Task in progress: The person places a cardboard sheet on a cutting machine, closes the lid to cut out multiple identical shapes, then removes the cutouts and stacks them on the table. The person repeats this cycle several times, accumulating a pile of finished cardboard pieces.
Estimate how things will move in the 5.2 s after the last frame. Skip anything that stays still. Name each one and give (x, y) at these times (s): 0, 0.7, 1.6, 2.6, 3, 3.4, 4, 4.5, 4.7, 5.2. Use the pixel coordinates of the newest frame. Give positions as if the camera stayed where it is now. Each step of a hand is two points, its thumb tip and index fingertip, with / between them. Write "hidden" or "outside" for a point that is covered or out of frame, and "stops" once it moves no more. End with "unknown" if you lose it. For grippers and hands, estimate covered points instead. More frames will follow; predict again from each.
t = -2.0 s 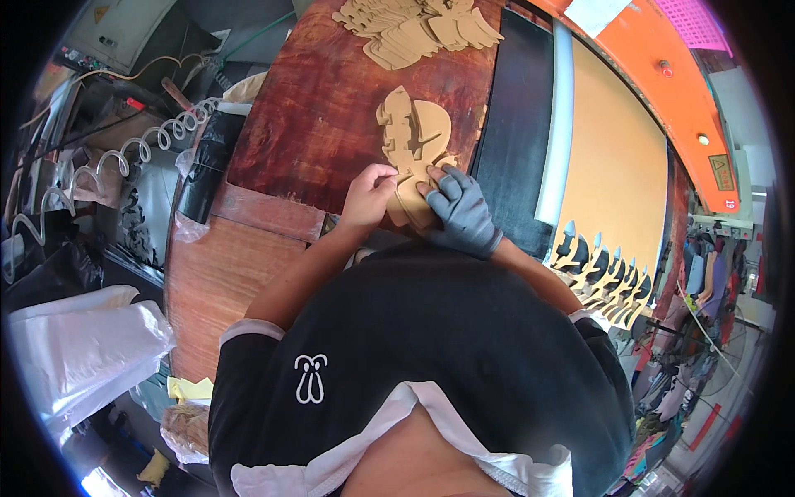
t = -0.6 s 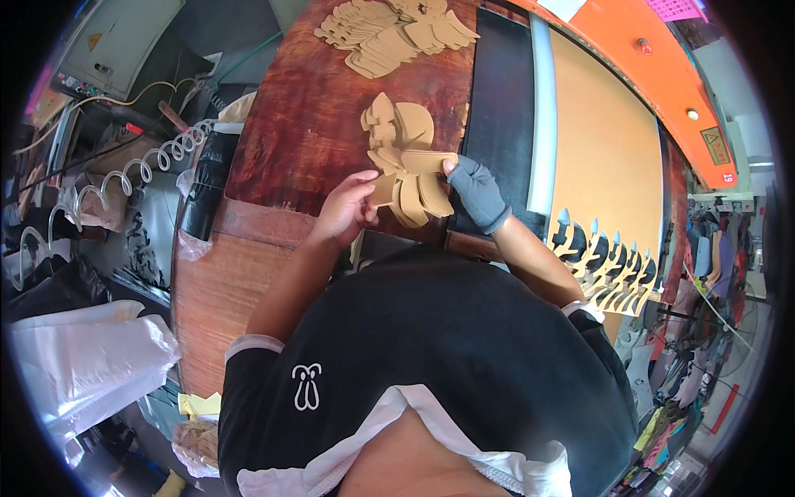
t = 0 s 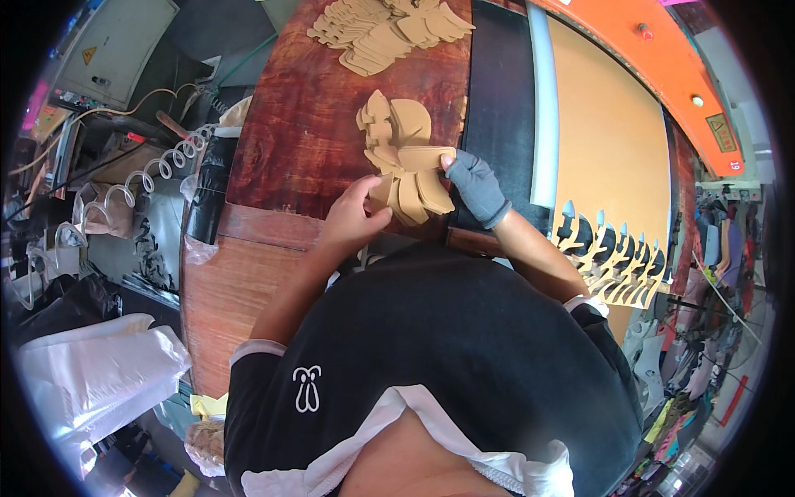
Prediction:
left hand: (385, 211)/(377, 179) (376, 201)/(382, 185) (382, 213)/(377, 191) (385, 214)/(380, 201) (397, 215)/(391, 198) (405, 219)/(406, 208) (397, 206)/(389, 174) (373, 185)/(362, 166) (366, 142)/(358, 136) (385, 170)/(378, 157)
right hand: (443, 159)/(427, 157) (443, 157)/(428, 157) (415, 213)/(417, 188) (402, 212)/(424, 158) (417, 202)/(428, 160) (429, 194)/(431, 159) (427, 175)/(427, 161) (429, 190)/(437, 174) (435, 147)/(438, 146) (424, 140)/(431, 136)

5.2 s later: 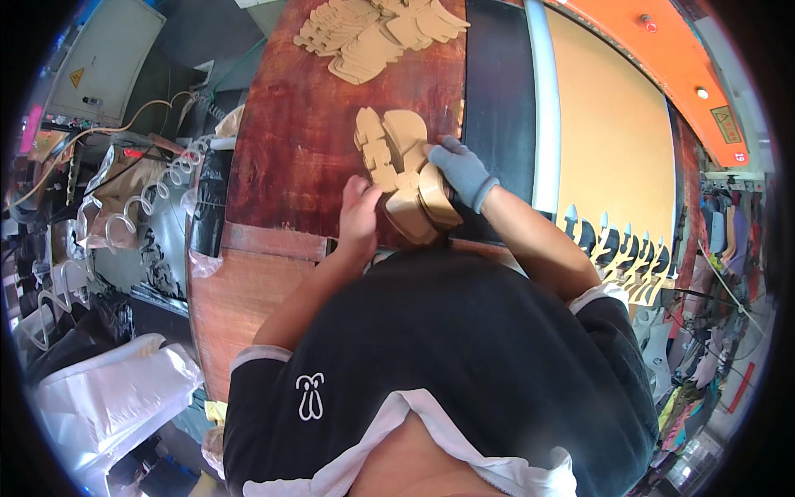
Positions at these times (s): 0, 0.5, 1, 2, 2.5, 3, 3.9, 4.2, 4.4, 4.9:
stack of tan cardboard cutouts: (401, 174) (354, 218) (321, 249) (275, 369) (284, 378) hidden hidden hidden hidden hidden
stack of tan cardboard cutouts: (349, 40) (349, 40) (349, 40) (349, 40) (349, 40) (349, 34) (348, 48) (321, 144) (323, 163) (310, 174)
left hand: (382, 181)/(375, 167) (351, 237)/(355, 234) (328, 258)/(332, 245) (276, 375)/(279, 371) (274, 383)/(265, 384) (308, 118)/(297, 109) (350, 53)/(337, 57) (316, 162)/(317, 148) (312, 172)/(309, 156) (310, 172)/(306, 155)
right hand: (421, 147)/(428, 141) (365, 202)/(368, 190) (326, 232)/(324, 213) (272, 359)/(278, 358) (267, 286)/(274, 285) (367, 89)/(377, 56) (361, 104)/(361, 65) (367, 186)/(361, 143) (353, 159)/(367, 130) (328, 158)/(353, 136)

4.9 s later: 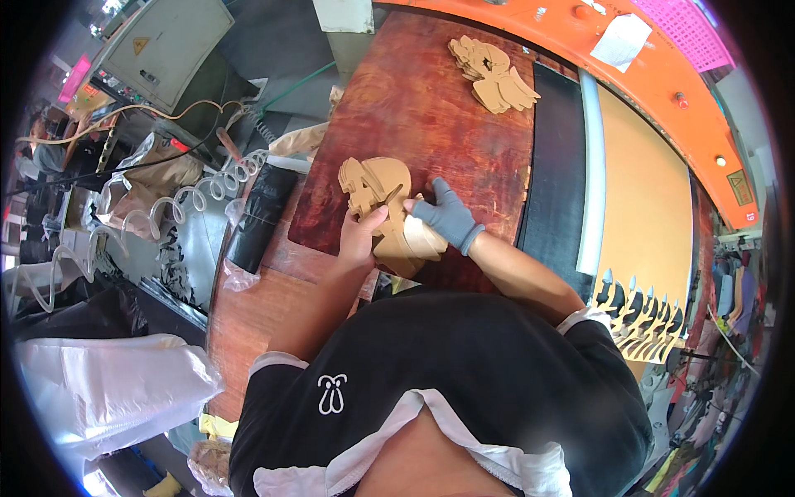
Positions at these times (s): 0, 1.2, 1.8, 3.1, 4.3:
stack of tan cardboard cutouts: (389, 211) (440, 218) (441, 214) (443, 238) (463, 216)
left hand: (386, 210)/(381, 192) (416, 220)/(438, 184) (408, 224)/(426, 184) (421, 253)/(437, 210) (411, 229)/(452, 233)
right hand: (406, 199)/(425, 183) (461, 238)/(461, 186) (469, 234)/(484, 179) (466, 260)/(471, 228) (491, 231)/(472, 208)

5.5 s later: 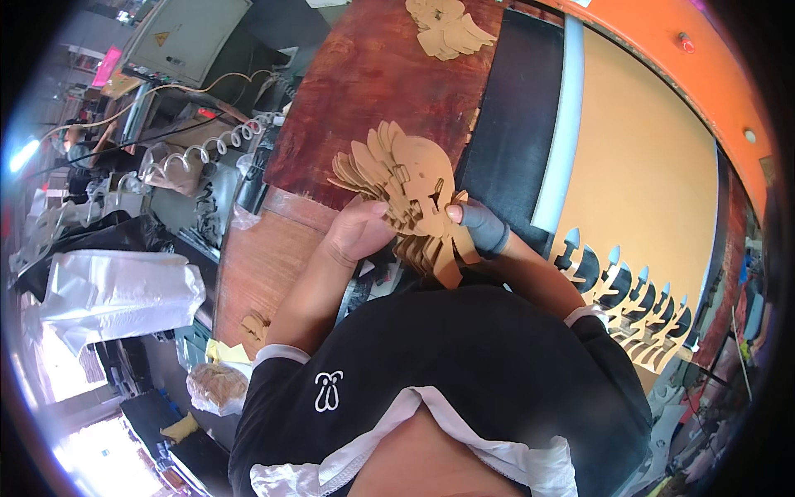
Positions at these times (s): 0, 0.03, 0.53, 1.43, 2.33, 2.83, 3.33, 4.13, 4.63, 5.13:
stack of tan cardboard cutouts: (414, 199) (414, 200) (410, 196) (382, 247) (278, 263) (243, 346) (256, 336) (260, 333) (250, 338) (253, 336)
left hand: (382, 207)/(413, 168) (382, 209)/(413, 170) (376, 191)/(398, 164) (359, 252)/(376, 208) (280, 261)/(283, 250) (244, 336)/(248, 331) (257, 325)/(260, 320) (271, 338)/(274, 340) (286, 337)/(262, 338) (286, 335)/(264, 335)
right hand: (452, 211)/(413, 203) (452, 211)/(411, 205) (445, 205)/(403, 199) (420, 240)/(394, 225) (295, 272)/(289, 247) (256, 339)/(261, 330) (265, 333)/(271, 325) (278, 343)/(293, 329) (257, 327)/(265, 320) (258, 319)/(263, 313)

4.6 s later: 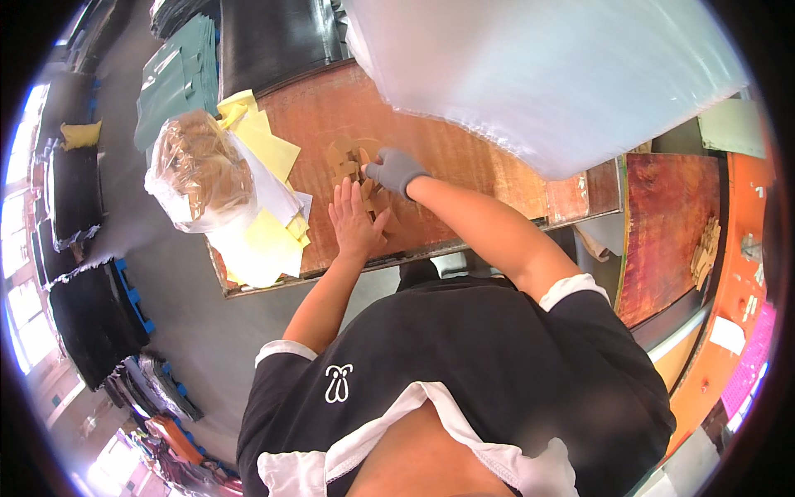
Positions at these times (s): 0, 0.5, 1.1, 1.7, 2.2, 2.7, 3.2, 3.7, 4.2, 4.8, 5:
stack of tan cardboard cutouts: (706, 252) (706, 252) (706, 252) (706, 252) (706, 252) (706, 252) (703, 253) (693, 244) (657, 267) (647, 268) (645, 270)
left hand: (384, 213)/(353, 182) (388, 212)/(357, 180) (349, 159)/(327, 134) (342, 132)/(336, 139) (344, 133)/(342, 124) (594, 213)/(602, 203) (668, 260)/(675, 241) (687, 259)/(695, 234) (634, 291)/(649, 266) (657, 246)/(666, 244) (662, 243)/(663, 239)
right hand: (369, 168)/(379, 168) (377, 160)/(385, 159) (474, 194)/(480, 190) (415, 230)/(425, 208) (419, 229)/(434, 208) (633, 277)/(637, 263) (701, 289)/(697, 289) (695, 247)/(685, 251) (663, 276)/(661, 265) (652, 285)/(662, 280) (653, 286)/(661, 279)

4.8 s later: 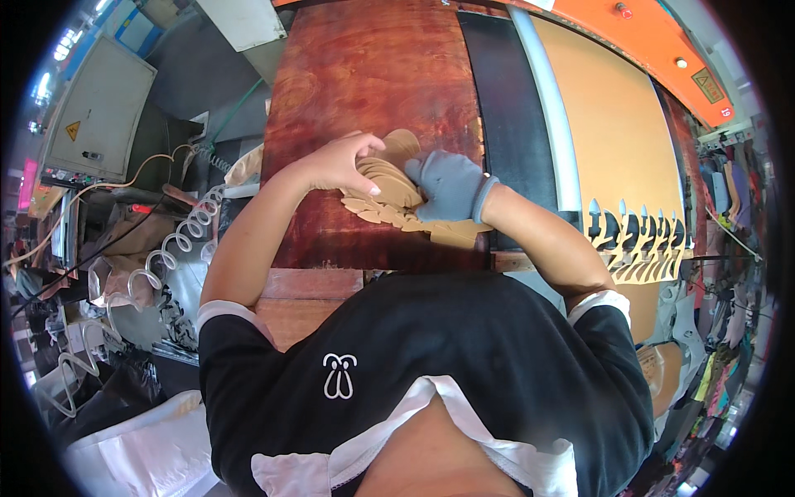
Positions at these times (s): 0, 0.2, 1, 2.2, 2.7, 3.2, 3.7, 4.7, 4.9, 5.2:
stack of tan cardboard cutouts: (407, 196) (413, 192) (421, 195) (425, 198) (424, 199) (426, 200) (414, 195) (414, 197) (414, 196) (425, 200)
left hand: (371, 190)/(380, 152) (374, 170)/(377, 152) (377, 144)/(384, 138) (396, 122)/(384, 126) (423, 108)/(410, 120) (445, 126)/(427, 130) (347, 107)/(341, 107) (304, 129)/(287, 117) (303, 137)/(284, 120) (402, 167)/(387, 127)
right hand: (419, 209)/(419, 177) (424, 200)/(426, 165) (435, 195)/(429, 165) (429, 195)/(425, 170) stops

